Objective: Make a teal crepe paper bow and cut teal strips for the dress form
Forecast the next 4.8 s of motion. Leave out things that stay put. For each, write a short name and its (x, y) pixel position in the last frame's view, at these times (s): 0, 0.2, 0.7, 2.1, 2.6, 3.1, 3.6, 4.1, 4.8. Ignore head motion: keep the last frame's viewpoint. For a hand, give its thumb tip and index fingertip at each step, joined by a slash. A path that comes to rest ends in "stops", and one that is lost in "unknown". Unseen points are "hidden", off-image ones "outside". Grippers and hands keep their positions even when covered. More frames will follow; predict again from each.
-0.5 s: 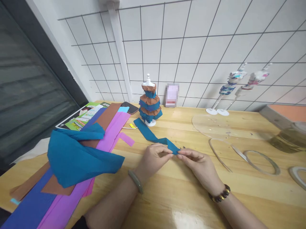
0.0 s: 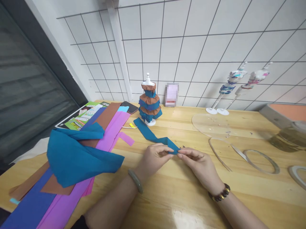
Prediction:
long teal crepe paper strip: (158, 140) (159, 140) (159, 141) (160, 141) (163, 142) (164, 142) (163, 142) (158, 144) (162, 141)
left hand: (174, 155)/(175, 152) (173, 154)/(175, 152) (174, 154)/(173, 152) (174, 152)/(172, 148) (172, 152)/(166, 135) (180, 157)/(176, 150) (171, 150)/(171, 150) (178, 164)/(177, 167) (166, 145)/(166, 145)
right hand: (178, 155)/(178, 153) (179, 155)/(179, 153) (179, 155)/(180, 152) (179, 155)/(180, 153) (180, 154)/(181, 148) (181, 153)/(183, 140) (182, 152)/(181, 142) (184, 151)/(179, 146) (192, 161)/(190, 164)

